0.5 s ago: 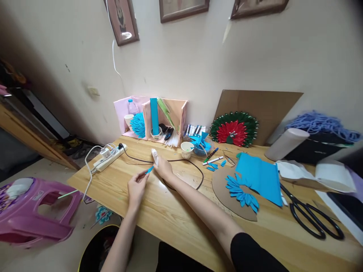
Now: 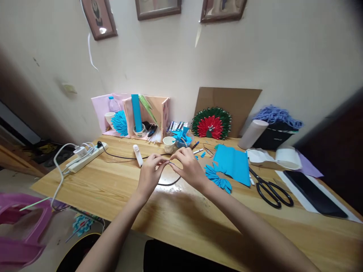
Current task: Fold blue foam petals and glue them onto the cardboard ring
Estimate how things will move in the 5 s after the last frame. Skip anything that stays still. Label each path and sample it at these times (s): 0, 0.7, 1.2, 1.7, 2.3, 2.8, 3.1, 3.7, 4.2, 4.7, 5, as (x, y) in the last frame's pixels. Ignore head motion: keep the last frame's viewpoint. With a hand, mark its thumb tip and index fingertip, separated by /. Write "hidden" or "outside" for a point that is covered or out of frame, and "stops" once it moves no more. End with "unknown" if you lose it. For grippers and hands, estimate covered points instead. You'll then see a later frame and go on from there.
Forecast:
round cardboard base with blue petals: (214, 180) (214, 180) (212, 177) (189, 180) (188, 180) (189, 180) (188, 179) (192, 185) stops
folded blue foam petal: (168, 160) (229, 162) (231, 173) (217, 173) (205, 171) (205, 174) (203, 174) (201, 176) stops
left hand: (168, 162)/(171, 162) (210, 158)/(209, 157) (204, 168)/(201, 166) (188, 160)/(187, 160) (188, 161)/(188, 163) (188, 160)/(188, 162) (189, 161)/(187, 163) (197, 170)/(196, 169) (199, 174)/(196, 174) (198, 175)/(196, 175) (199, 177)/(199, 174)
right hand: (172, 164)/(170, 160) (230, 163)/(227, 159) (234, 174)/(231, 172) (221, 169)/(219, 168) (206, 168)/(205, 168) (205, 171)/(204, 171) (204, 173)/(202, 172) (201, 176)/(201, 175) stops

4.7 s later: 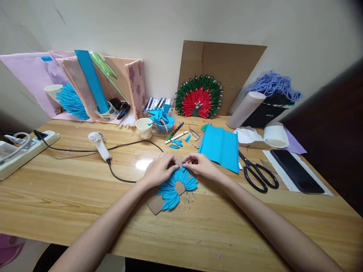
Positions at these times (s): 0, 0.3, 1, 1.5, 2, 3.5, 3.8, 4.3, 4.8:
right hand: (182, 166)/(183, 164) (182, 166)/(183, 165) (182, 166)/(182, 164) (183, 166)/(183, 164) (186, 167)/(185, 169) stops

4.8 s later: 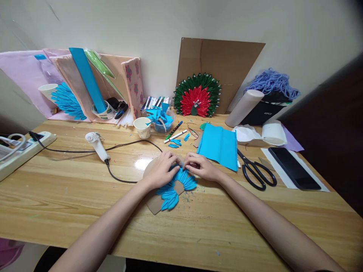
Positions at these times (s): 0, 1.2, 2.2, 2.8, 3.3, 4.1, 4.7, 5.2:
round cardboard base with blue petals: (167, 184) (167, 184) (168, 176) (172, 175) (181, 173) (180, 183) stops
folded blue foam petal: hidden hidden hidden hidden (172, 142) (161, 148) (157, 148) (133, 149)
left hand: (180, 167)/(181, 167) (171, 159)/(173, 158) (159, 156)/(156, 160) (159, 154)/(159, 158) (169, 151)/(170, 151) (159, 146)/(159, 150) (152, 140)/(158, 156) (130, 148)/(135, 157)
right hand: (186, 167)/(184, 170) (188, 160)/(184, 161) (185, 169)/(183, 167) (194, 148)/(193, 153) (176, 144)/(177, 142) (162, 150)/(164, 145) (163, 147)/(162, 144) (164, 161)/(160, 159)

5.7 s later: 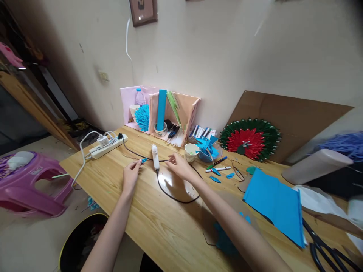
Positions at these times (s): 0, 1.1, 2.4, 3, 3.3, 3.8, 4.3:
white hot glue gun: (155, 156) (163, 171) (162, 167) (165, 163) (159, 154) stops
folded blue foam petal: (144, 160) (146, 164) (145, 164) (142, 163) (139, 164) (176, 177) (250, 206)
left hand: (143, 160)/(143, 161) (143, 163)/(145, 163) (142, 162)/(143, 163) (139, 162)/(140, 162) (135, 164)/(137, 164) (173, 173)/(172, 176) (251, 198)/(241, 202)
right hand: (167, 162)/(168, 158) (161, 177)/(160, 177) (160, 174)/(158, 174) (162, 168)/(160, 171) (156, 158)/(158, 157) (186, 163)/(182, 163) (256, 204)/(250, 202)

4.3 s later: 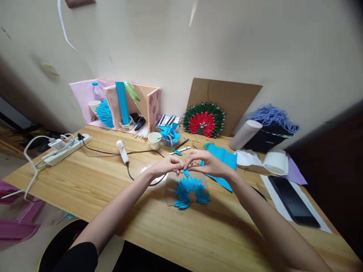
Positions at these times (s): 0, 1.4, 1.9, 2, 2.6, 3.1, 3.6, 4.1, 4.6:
round cardboard base with blue petals: (187, 190) (181, 178) (172, 171) (172, 174) stops
folded blue foam petal: (186, 173) (210, 175) (204, 158) (204, 162) (199, 172) (193, 179) (188, 179) stops
left hand: (186, 167)/(184, 172) (170, 166)/(168, 172) (162, 162)/(160, 162) (159, 163)/(156, 158) (187, 176)/(186, 175) stops
right hand: (187, 170)/(185, 170) (212, 177)/(212, 176) (207, 160)/(206, 157) (206, 165)/(206, 163) (201, 174)/(200, 173) (194, 177)/(194, 178) (192, 178)/(189, 179) (190, 179)/(189, 179) (189, 179)/(190, 179)

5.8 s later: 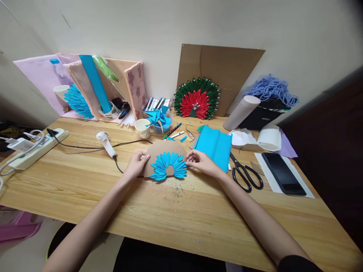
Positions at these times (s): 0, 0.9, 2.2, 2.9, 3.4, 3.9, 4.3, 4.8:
round cardboard base with blue petals: (164, 160) (171, 152) stops
folded blue foam petal: (183, 164) (190, 154) stops
right hand: (185, 163)/(186, 160) (192, 152)/(196, 151) (191, 156)/(193, 157) (191, 154)/(192, 157) (194, 157)/(193, 155) stops

